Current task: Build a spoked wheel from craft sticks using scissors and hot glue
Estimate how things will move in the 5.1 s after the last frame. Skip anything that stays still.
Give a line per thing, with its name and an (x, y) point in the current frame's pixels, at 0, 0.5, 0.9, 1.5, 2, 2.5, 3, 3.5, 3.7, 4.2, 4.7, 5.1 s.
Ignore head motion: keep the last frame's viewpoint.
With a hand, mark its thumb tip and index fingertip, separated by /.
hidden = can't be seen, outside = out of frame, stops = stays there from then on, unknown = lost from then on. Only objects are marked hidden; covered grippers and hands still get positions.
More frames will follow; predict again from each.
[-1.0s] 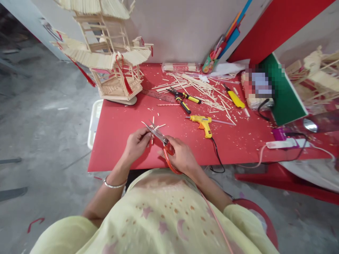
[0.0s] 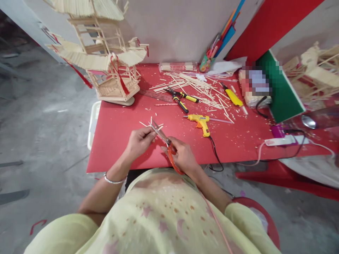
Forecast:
scissors with red and yellow handles: (168, 143) (170, 146) (172, 145) (184, 136) (187, 138) stops
thin wooden stick: (157, 128) (158, 128) (157, 125) (158, 120) (163, 136) (166, 138) (160, 112) stops
short wooden stick piece: hidden hidden hidden hidden hidden (169, 124) (170, 122) (152, 133) (153, 126) (152, 121) (154, 124) (154, 123)
left hand: (158, 132)/(156, 140) (159, 131)/(158, 137) (155, 128)/(154, 134) (158, 122)/(157, 126) (164, 138)/(163, 144) (164, 138)/(166, 144) (161, 112)/(160, 114) (151, 131)/(151, 133) (147, 123)/(147, 125) (155, 120)/(151, 124) (138, 110)/(139, 116) (142, 118)/(144, 120)
right hand: (163, 148)/(165, 140) (164, 149)/(162, 141) (168, 148)/(167, 141) (184, 144)/(188, 133) (161, 128)/(168, 141) (171, 124)/(172, 141) (172, 128)/(166, 126) (157, 134)/(154, 134) (154, 126)/(153, 126) (150, 122)/(155, 126) (153, 124)/(159, 127) (156, 126)/(158, 128)

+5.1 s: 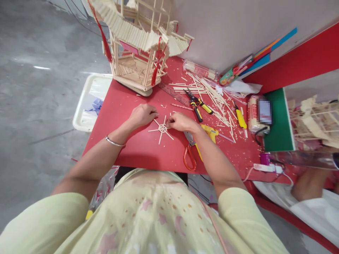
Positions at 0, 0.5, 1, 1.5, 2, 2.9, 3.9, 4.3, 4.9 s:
short wooden stick piece: (167, 123) (168, 122) (168, 122) (171, 116) (182, 123) (184, 126) (185, 135) (184, 136) (171, 110)
left hand: (156, 114)/(156, 116) (157, 116)/(157, 116) (157, 116)/(157, 116) (168, 113)/(166, 113) (184, 128)/(179, 124) (187, 133)/(182, 127) (193, 139)/(184, 134) (191, 139)/(183, 134) (170, 110)/(169, 109)
right hand: (168, 126)/(169, 129) (169, 126)/(169, 129) (168, 126)/(168, 129) (170, 117)/(171, 121) (182, 125)/(178, 126) (194, 154)/(201, 143) (184, 152)/(190, 137) (183, 152)/(188, 139) (190, 151)/(195, 142)

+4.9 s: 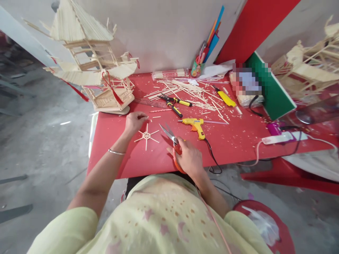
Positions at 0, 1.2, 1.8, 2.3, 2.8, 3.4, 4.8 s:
thin wooden stick: (157, 117) hidden (150, 119) (149, 119) (150, 119) (150, 119) (146, 119)
right hand: (172, 148)/(177, 138) (153, 121)/(153, 122) (148, 118)/(148, 117) (148, 118)/(150, 116) (149, 118)/(150, 119) (150, 118)/(150, 116) (152, 119)/(151, 115)

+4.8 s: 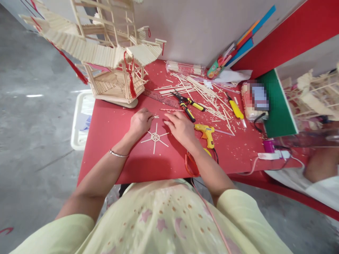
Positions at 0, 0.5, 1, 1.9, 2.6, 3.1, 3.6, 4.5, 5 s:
black and yellow snips: (186, 103) (186, 103) (185, 102) (165, 120) (166, 120) (167, 122) (171, 123) (172, 131) (170, 130)
thin wooden stick: (156, 116) (159, 115) (152, 112) (150, 111) (152, 111) (152, 113) (150, 115) (157, 119) (155, 122)
left hand: (152, 116)/(154, 118) (158, 117)/(157, 115) (154, 115)/(152, 117) (151, 113)/(149, 116) (152, 114)/(153, 115) (153, 119)/(152, 122) (151, 116)/(152, 119) (158, 122)/(155, 124) (157, 123)/(158, 122)
right hand: (168, 121)/(165, 116) (195, 164)/(196, 149) (185, 116)/(192, 97) (170, 131)/(171, 115) (171, 131)/(171, 116) (173, 134)/(171, 116) (174, 135)/(170, 121) (176, 142)/(175, 134) (176, 141)/(177, 130)

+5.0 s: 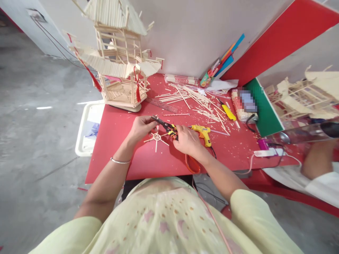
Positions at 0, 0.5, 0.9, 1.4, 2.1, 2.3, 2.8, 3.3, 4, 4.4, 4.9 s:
black and yellow snips: (170, 130) (169, 128) (169, 129) (169, 130) (169, 131) (175, 127) (177, 115) (172, 117) (173, 128) (171, 130) (169, 132)
thin wooden stick: (157, 121) hidden hidden hidden hidden (161, 122) (162, 123) (164, 128) (158, 121) (159, 122) hidden
left hand: (159, 122)/(160, 122) (162, 123)/(162, 125) (159, 123)/(160, 126) (159, 124)/(161, 126) (161, 125)/(160, 128) (163, 123)/(162, 125) (163, 126)/(166, 124) (166, 127)/(163, 130) (159, 122)/(158, 124) (161, 123)/(158, 125) (161, 126)/(160, 126)
right hand: (176, 138)/(176, 129) (170, 138)/(173, 125) (171, 140)/(175, 124) (172, 141)/(175, 123) (174, 140)/(174, 132) (170, 134)/(172, 130) (163, 120)/(166, 119) (165, 127)/(166, 122) (175, 139)/(176, 124) (174, 140)/(176, 125) (174, 143)/(174, 127)

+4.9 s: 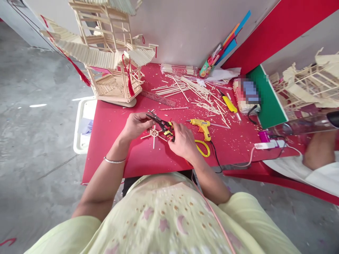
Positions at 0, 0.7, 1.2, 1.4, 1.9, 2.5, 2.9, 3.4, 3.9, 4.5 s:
scissors with red and yellow handles: (197, 148) (197, 148) (197, 148) (197, 148) (197, 148) (197, 148) (197, 148) (197, 148) (189, 142) (191, 141)
black and yellow snips: (166, 128) (165, 129) (165, 130) (165, 130) (169, 123) (171, 123) (167, 125) (180, 97) (183, 98) (183, 98)
thin wooden stick: hidden hidden hidden hidden (158, 118) (154, 112) (150, 111) (153, 112) (156, 113) (152, 110)
left hand: (157, 122)/(156, 121) (154, 123)/(156, 122) (153, 125)/(156, 123) (154, 124)/(156, 123) (160, 118)/(158, 117) (155, 115)/(154, 112) (151, 110)/(149, 112) (154, 113)/(151, 114) (155, 116)/(154, 113) (156, 115)/(154, 115)
right hand: (171, 139)/(172, 122) (170, 139)/(171, 122) (170, 140)/(172, 125) (171, 140)/(172, 127) (172, 134)/(172, 125) (174, 135)/(174, 124) (171, 137)/(172, 123) (177, 103)/(187, 97) (193, 156)/(190, 144) (195, 152)/(195, 137)

